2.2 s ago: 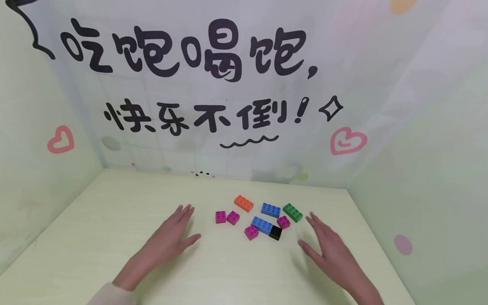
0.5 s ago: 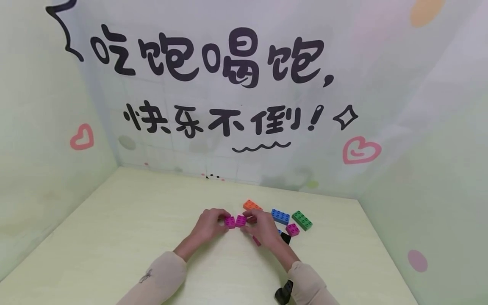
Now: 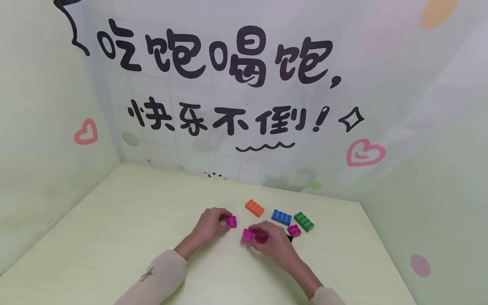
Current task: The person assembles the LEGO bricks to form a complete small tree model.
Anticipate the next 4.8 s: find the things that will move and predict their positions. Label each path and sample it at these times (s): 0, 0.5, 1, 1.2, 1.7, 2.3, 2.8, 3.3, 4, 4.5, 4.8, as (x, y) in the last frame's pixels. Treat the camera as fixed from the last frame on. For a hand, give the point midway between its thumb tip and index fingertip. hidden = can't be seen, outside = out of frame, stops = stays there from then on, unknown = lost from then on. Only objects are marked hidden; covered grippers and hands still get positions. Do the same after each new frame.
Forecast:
magenta square brick: (232, 221) (232, 221) (232, 222) (236, 224) (250, 241) (255, 252) (257, 257) stops
magenta square brick: (248, 236) (255, 261) (255, 263) stops
left hand: (231, 223) (233, 223) (233, 224) (238, 226) (252, 243) (257, 256) (260, 263) stops
right hand: (250, 238) (255, 263) (256, 265) (256, 264) (258, 262) (258, 260) (258, 262) (259, 260) (261, 260) stops

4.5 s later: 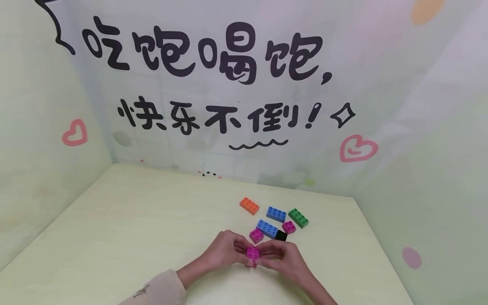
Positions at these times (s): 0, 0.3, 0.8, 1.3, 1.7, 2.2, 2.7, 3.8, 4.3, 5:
magenta square brick: (256, 236) (256, 236) (256, 236) (256, 236) (256, 236) (256, 236) (256, 234) (258, 239) (259, 246) (255, 251)
right hand: (258, 256) (257, 255) (256, 256) (257, 256) (262, 244) (265, 230) (253, 234) (258, 240) (260, 248) (253, 254)

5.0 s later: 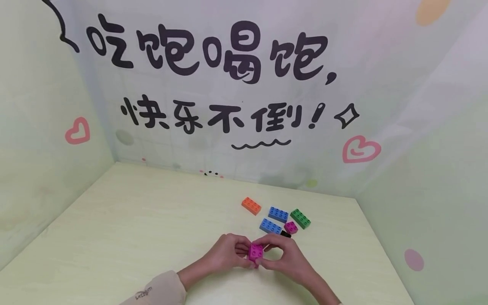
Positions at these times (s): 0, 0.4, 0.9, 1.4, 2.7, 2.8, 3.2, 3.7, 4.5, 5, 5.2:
left hand: (257, 260) (256, 260) (257, 260) (256, 259) (255, 255) (255, 255) (254, 256) (254, 219) (256, 206) (253, 209) (252, 213)

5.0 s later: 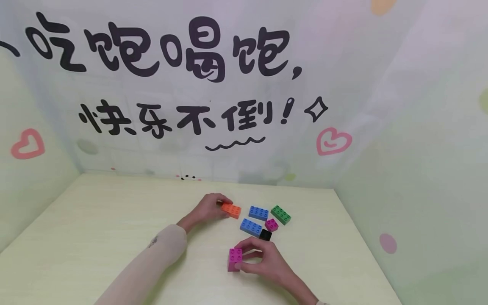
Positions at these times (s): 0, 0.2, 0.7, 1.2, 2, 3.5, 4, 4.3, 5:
magenta square brick: (233, 261) (233, 261) (232, 261) (231, 264) (232, 264) (233, 262) (232, 264) (235, 270) (229, 271)
magenta square brick: (232, 267) (231, 267) (231, 268) (231, 269) (231, 268) (232, 267) (232, 268) (233, 273) (227, 276)
orange rectangular brick: (231, 210) (230, 214) (220, 231) (222, 249) (222, 251) (224, 248) (223, 251) (226, 255) (219, 258)
left hand: (231, 210) (230, 215) (220, 235) (222, 252) (222, 257) (234, 252) (234, 255) (237, 260) (230, 266)
right hand: (237, 256) (236, 256) (236, 257) (236, 257) (234, 254) (235, 255) (235, 255) (239, 262) (246, 231)

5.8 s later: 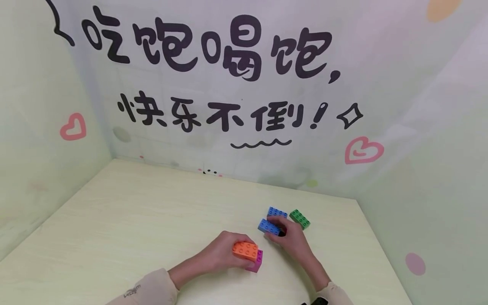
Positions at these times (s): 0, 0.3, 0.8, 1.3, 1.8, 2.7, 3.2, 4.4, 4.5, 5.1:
light blue rectangular brick: (269, 227) (269, 228) (270, 236) (270, 251) (271, 255) (271, 258) (270, 257) (271, 257) stops
left hand: (256, 259) (255, 261) (255, 262) (256, 263) (256, 263) (262, 258) (262, 259) (262, 254) (264, 254) (273, 215)
right hand: (268, 228) (267, 229) (268, 237) (269, 251) (269, 256) (266, 260) (267, 259) (260, 257) stops

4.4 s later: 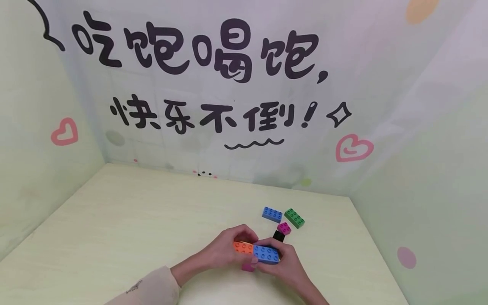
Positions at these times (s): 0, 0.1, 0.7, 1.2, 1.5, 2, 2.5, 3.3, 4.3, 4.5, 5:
blue rectangular brick: (271, 214) (271, 214) (271, 214) (274, 213) (275, 214) (266, 209) (252, 228) (252, 244) stops
left hand: (257, 251) (259, 250) (267, 212) (274, 211) (274, 214) (266, 209) (249, 230) (250, 249) (251, 251) (251, 251) (255, 249)

